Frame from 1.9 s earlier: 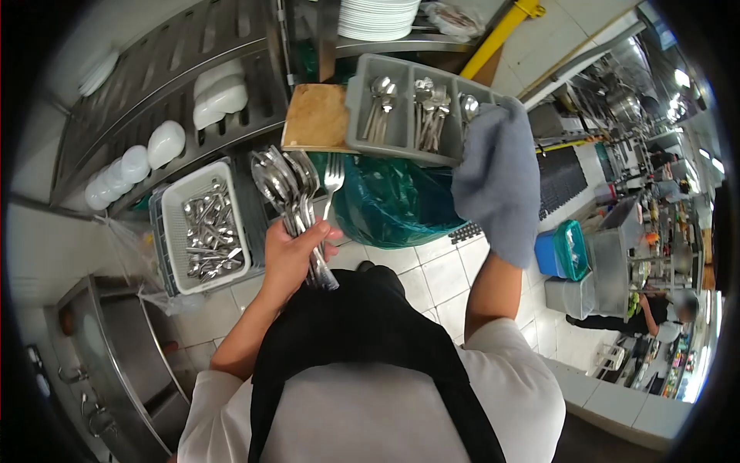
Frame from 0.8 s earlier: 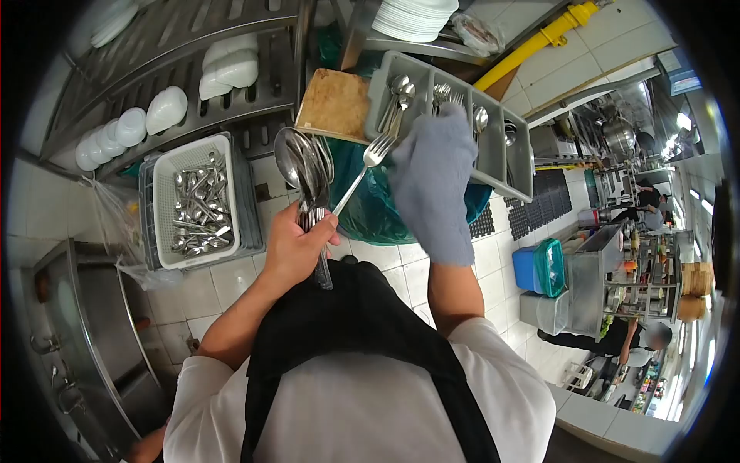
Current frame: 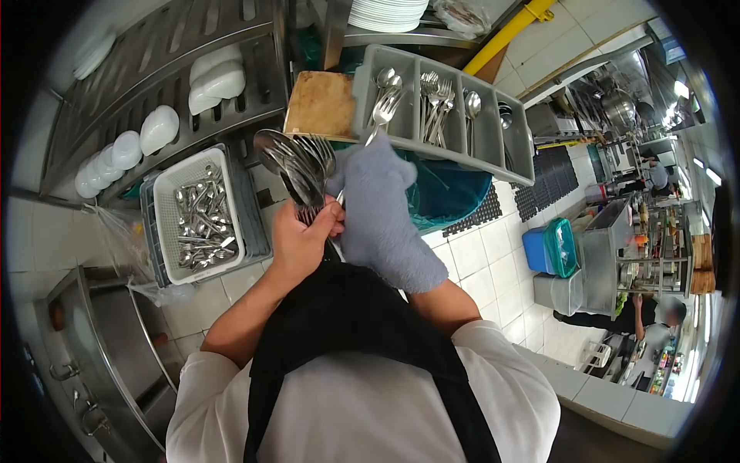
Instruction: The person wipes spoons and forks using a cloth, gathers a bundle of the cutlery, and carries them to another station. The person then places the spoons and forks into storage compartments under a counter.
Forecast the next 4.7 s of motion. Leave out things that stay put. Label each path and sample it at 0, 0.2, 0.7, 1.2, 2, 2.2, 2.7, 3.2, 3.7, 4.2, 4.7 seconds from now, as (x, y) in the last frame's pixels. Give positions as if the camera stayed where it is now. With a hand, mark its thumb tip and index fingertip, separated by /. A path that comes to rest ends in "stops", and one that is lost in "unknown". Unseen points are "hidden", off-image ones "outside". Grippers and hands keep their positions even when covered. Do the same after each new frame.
blue-gray cloth: (382, 214) (379, 225) (493, 165) (485, 168) (410, 191) (422, 179) (398, 215) (380, 241) (494, 160) (483, 168) (400, 231)
bundle of spoons and forks: (304, 188) (303, 185) (308, 212) (307, 212) (324, 208) (309, 211) (318, 213) (304, 200) (310, 222) (303, 215) (327, 203)
steel fork: (371, 137) (375, 136) (479, 100) hidden hidden hidden hidden hidden hidden hidden hidden
steel fork: hidden hidden hidden (342, 197) (358, 204) (353, 193) (360, 199) (372, 146) (474, 100) hidden hidden
steel spoon: hidden hidden hidden hidden hidden hidden hidden hidden hidden (334, 201) (368, 167)
left hand: (334, 206)/(333, 207) (332, 202)/(329, 203) (326, 225)/(333, 224) (334, 222)/(332, 219) (347, 226)/(343, 230) (330, 229)/(327, 232) (341, 233)/(341, 234) (337, 219)/(334, 219) (329, 237)/(337, 229) (329, 230)/(326, 223) (357, 220)/(354, 220)
right hand: (350, 205)/(353, 196) (332, 211)/(337, 203) (479, 136)/(481, 130) (469, 122)/(472, 112) (401, 172)/(399, 165) (400, 151)/(401, 139) (351, 204)/(361, 187) (345, 225)/(347, 211) (471, 137)/(475, 133) (458, 125)/(459, 120) (362, 215)/(365, 195)

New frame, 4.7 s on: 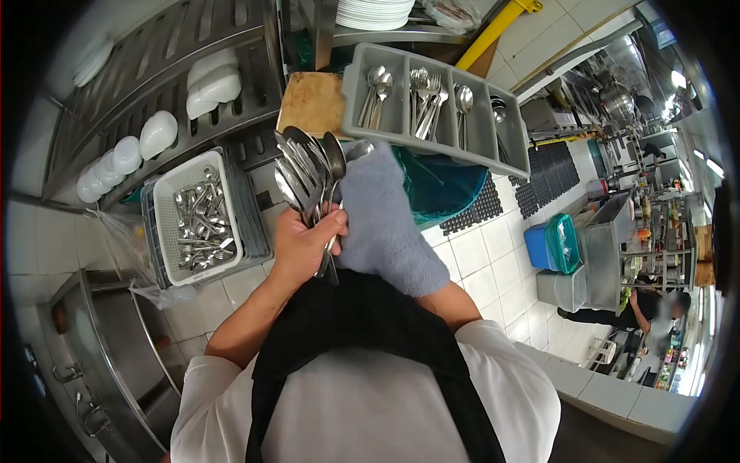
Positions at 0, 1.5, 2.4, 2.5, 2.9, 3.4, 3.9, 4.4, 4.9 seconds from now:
blue-gray cloth: (385, 222) (362, 230) (363, 209) (369, 201) (379, 186) (380, 177) (352, 230) (387, 180) (395, 213)
bundle of spoons and forks: (312, 197) (288, 203) (287, 200) (293, 200) (286, 200) (314, 205) (280, 193) (296, 216) (277, 209)
steel spoon: (351, 160) (341, 136) hidden hidden hidden hidden hidden hidden hidden
steel spoon: hidden hidden (323, 210) (325, 211) (321, 185) (346, 183) (342, 129) hidden hidden
left hand: (342, 212)/(340, 213) (312, 216)/(315, 216) (320, 212)/(319, 215) (322, 216)/(320, 219) (315, 220)/(312, 222) (332, 232)/(332, 231) (312, 211)/(313, 217) (312, 225)/(322, 224) (301, 223)/(303, 219)
right hand: (347, 207)/(349, 187) (310, 220)/(317, 216) (323, 195)/(326, 186) (327, 180)/(329, 172) (346, 151)/(355, 139) (342, 153)/(354, 140) (310, 222)/(314, 212) (355, 179)/(356, 172) (382, 180)/(368, 169)

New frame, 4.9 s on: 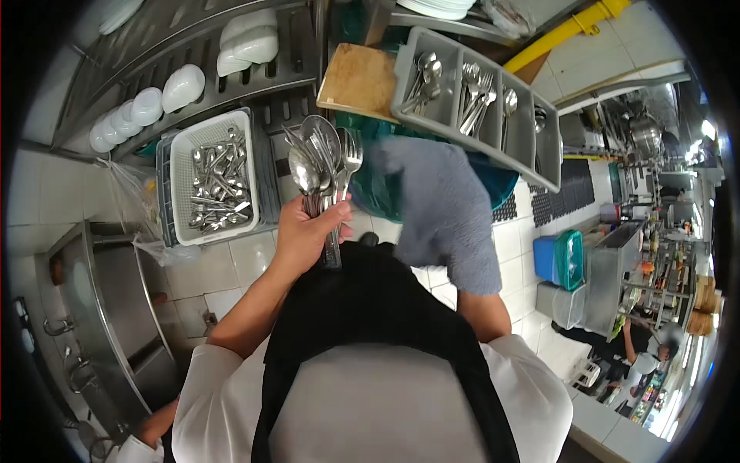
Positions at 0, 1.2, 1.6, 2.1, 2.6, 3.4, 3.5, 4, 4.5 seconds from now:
blue-gray cloth: (445, 208) (455, 174) (417, 186) (404, 211) (524, 150) (431, 208) (428, 194) (420, 198) (442, 184)
bundle of spoons and forks: (320, 183) (318, 186) (343, 182) (320, 169) (336, 194) (357, 169) (355, 174) (327, 177) (368, 187)
steel fork: (348, 174) (369, 168) (374, 188) (404, 107) (515, 95) hidden hidden hidden hidden
steel spoon: hidden hidden hidden hidden (367, 183) (397, 151) (387, 189) (365, 163) (411, 162)
left hand: (345, 202)/(345, 197) (342, 211)/(335, 216) (362, 213)/(361, 217) (355, 194)/(354, 197) (358, 219)/(365, 204) (385, 200)/(386, 201) (383, 206)/(385, 209) (351, 208)/(356, 211) (377, 224)/(377, 223)
right hand: (438, 172)/(426, 158) (422, 144)/(449, 136) (378, 157)/(387, 142) (360, 195)/(362, 184) (518, 125)/(522, 124) (406, 160)/(426, 119) (397, 151)/(417, 116) (379, 163)/(395, 134) (390, 160)/(413, 129)

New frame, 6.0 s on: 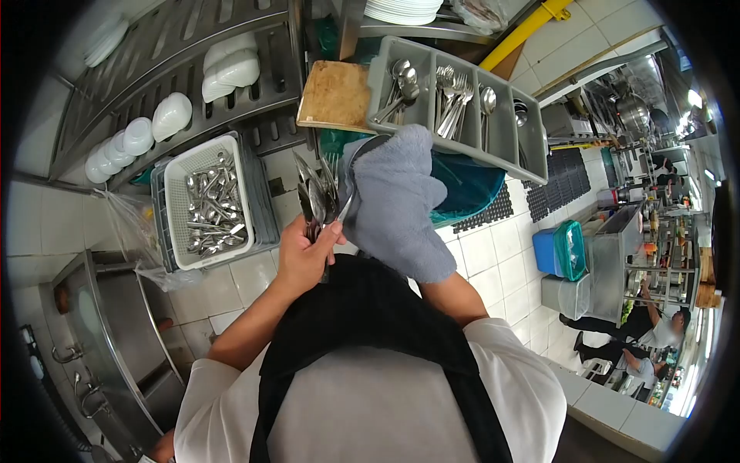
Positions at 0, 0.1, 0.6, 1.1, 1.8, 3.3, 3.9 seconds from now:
blue-gray cloth: (397, 203) (398, 196) (388, 175) (377, 214) (411, 230) (443, 229) (372, 218)
bundle of spoons and forks: (317, 206) (312, 201) (292, 187) (307, 195) (334, 187) (266, 203) (259, 195)
large steel serving spoon: (348, 200) (343, 195) (331, 197) (352, 180) (426, 133) (485, 115) (485, 115)
left hand: (335, 225)/(335, 225) (321, 229)/(320, 226) (301, 220)/(297, 218) (332, 215)/(333, 219) (364, 209)/(365, 214) (303, 213)/(303, 215) (295, 214)/(294, 220)
right hand: (355, 199)/(357, 177) (367, 194)/(363, 176) (353, 175)/(353, 153) (333, 215)/(347, 195) (377, 221)/(384, 205) (421, 210)/(408, 197) (342, 204)/(330, 199)

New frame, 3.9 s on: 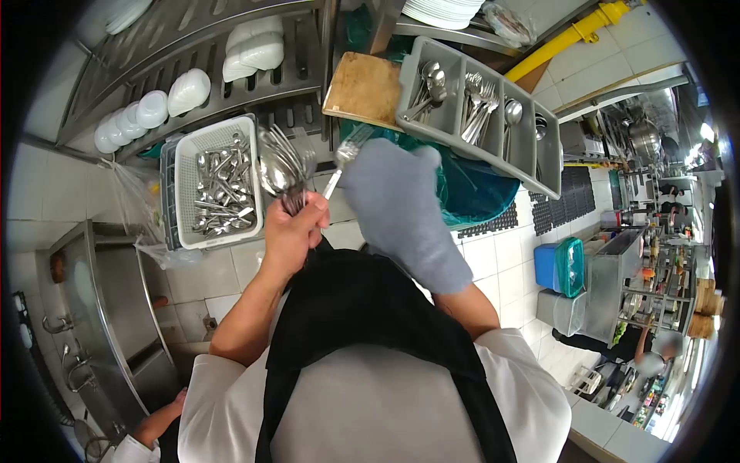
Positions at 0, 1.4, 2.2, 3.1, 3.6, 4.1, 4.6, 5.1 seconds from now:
blue-gray cloth: (402, 212) (414, 200) (509, 144) (440, 200) (443, 198) (444, 192) (503, 190) (506, 153)
bundle of spoons and forks: (287, 177) (336, 176) (351, 198) (356, 180) (325, 185) (332, 185) (353, 197) (345, 206)
steel fork: (339, 170) (407, 122) hidden hidden hidden hidden hidden hidden
steel fork: hidden hidden hidden (389, 196) (372, 175) (397, 179) (516, 112) hidden
large steel serving fork: hidden hidden (364, 193) (370, 176) (345, 178) (349, 185) (366, 190) (374, 191)
left hand: (322, 200)/(320, 206) (369, 205)/(370, 219) (369, 225)/(375, 219) (384, 208)/(380, 207) (355, 211)/(350, 214) (364, 214)/(366, 218) (373, 210)/(382, 209) (373, 219)/(374, 218)
right hand: (373, 195)/(362, 188) (386, 165)/(397, 151) (501, 111)/(505, 109) (410, 180)/(420, 162) (407, 170)/(424, 150) (399, 180)/(413, 167) (479, 172)/(479, 162) (503, 109)/(504, 108)

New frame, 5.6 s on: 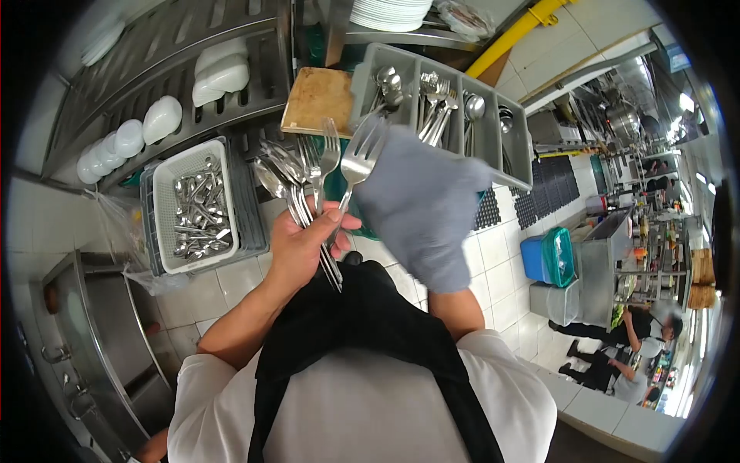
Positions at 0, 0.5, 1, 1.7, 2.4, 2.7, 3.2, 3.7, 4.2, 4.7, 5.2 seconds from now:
blue-gray cloth: (422, 206) (409, 187) (383, 221) (419, 228) (457, 223) (402, 212) (412, 196) (408, 194) (424, 203) (456, 137) (493, 178)
bundle of spoons and forks: (301, 205) (296, 215) (303, 208) (331, 204) (311, 200) (326, 196) (283, 199) (297, 200) (304, 201) (294, 206) (298, 201)
large steel serving fork: (350, 184) (343, 202) (353, 156) (430, 136) (472, 116) (472, 116) (472, 116) (472, 116) (472, 116) (472, 116) hidden
steel fork: (325, 175) (325, 198) (331, 192) (354, 187) (362, 187) (351, 189) (332, 193) (365, 174) (450, 118) hidden hidden
small steel fork: hidden hidden hidden hidden (331, 192) (347, 197) (304, 204) (318, 208) (321, 211) (324, 211) (338, 203)
left hand: (334, 211)/(340, 210) (325, 233)/(327, 238) (326, 226)/(330, 230) (347, 218)/(356, 227) (349, 218)/(352, 218) (358, 221)/(358, 228) (314, 228)/(315, 234) (325, 228)/(330, 236) (329, 219)/(342, 223) (322, 229)/(333, 216) (329, 219)/(333, 222)
right hand: (398, 178)/(400, 158) (378, 159)/(376, 144) (345, 212)/(352, 197) (386, 232)/(390, 223) (430, 205)/(443, 190) (367, 207)/(376, 186) (376, 187)/(388, 166) (359, 184)/(369, 168) (391, 191)/(397, 190) (446, 91)/(444, 92) (505, 130)/(482, 131)

